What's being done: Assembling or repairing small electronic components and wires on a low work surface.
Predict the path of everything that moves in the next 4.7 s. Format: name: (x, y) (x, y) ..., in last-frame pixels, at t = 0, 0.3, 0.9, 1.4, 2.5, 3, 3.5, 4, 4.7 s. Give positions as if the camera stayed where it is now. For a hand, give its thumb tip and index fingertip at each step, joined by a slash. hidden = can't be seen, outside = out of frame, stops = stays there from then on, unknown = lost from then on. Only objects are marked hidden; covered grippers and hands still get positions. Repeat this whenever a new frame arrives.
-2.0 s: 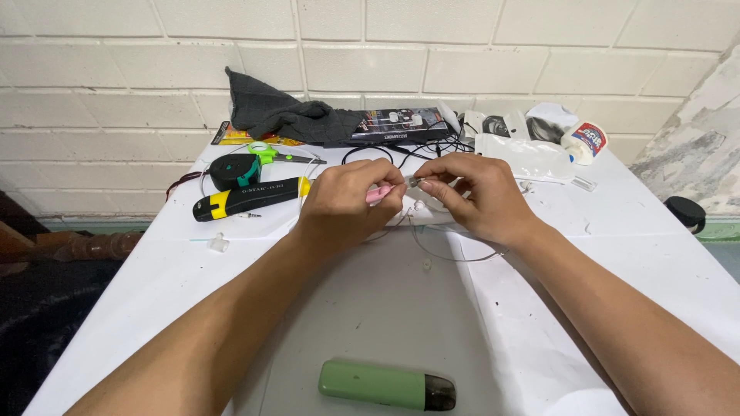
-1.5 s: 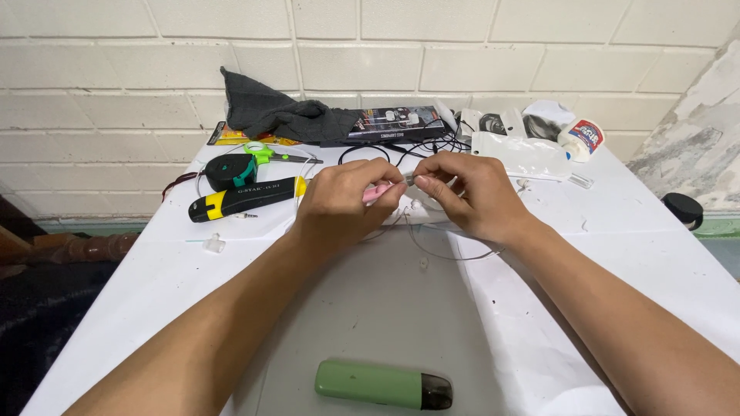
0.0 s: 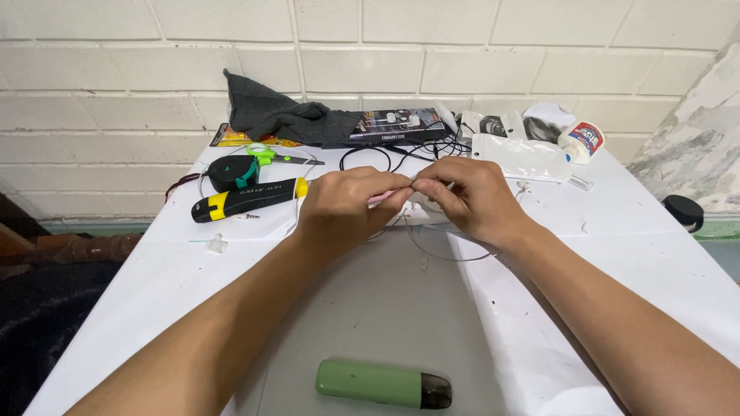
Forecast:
right hand: (418, 182)/(415, 187) (420, 178)/(413, 188) (422, 182)/(414, 170) (423, 182)/(415, 176) (423, 185)/(420, 169) (420, 183)/(410, 180) (419, 183)/(420, 187) (419, 181)/(414, 178) (427, 185)/(422, 165)

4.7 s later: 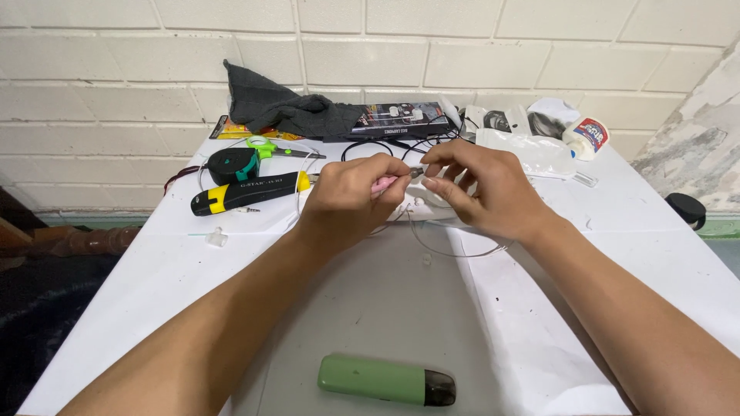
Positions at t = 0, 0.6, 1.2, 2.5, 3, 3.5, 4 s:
right hand: (429, 178)/(424, 158) (421, 165)/(418, 183) (430, 171)/(420, 160) (431, 174)/(424, 160) (456, 139)/(450, 142) (437, 177)/(432, 161) (444, 194)/(435, 176)

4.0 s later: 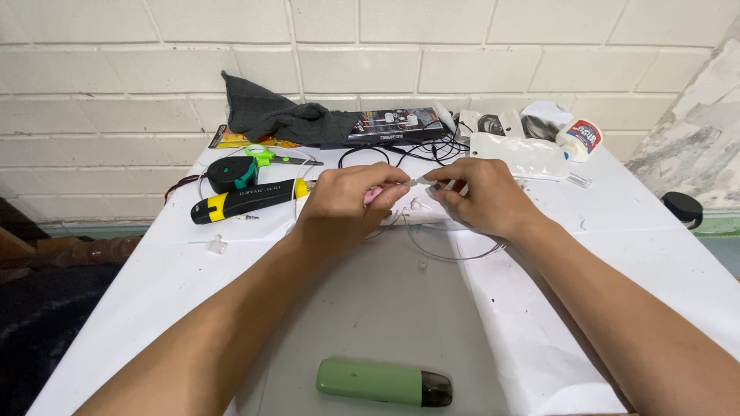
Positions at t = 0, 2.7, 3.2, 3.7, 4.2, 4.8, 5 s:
pink pen-shaped craft tool: (375, 193) (352, 202) stops
thin white earphone cable: (398, 218) (398, 218) (398, 218) (398, 218) (374, 203) (395, 167) (393, 163)
right hand: (441, 196)/(431, 179) (404, 219)/(399, 218) (445, 165)/(445, 154) (420, 226)/(407, 198) (411, 205)/(409, 197) (420, 185)/(415, 171) (423, 180)/(415, 171)

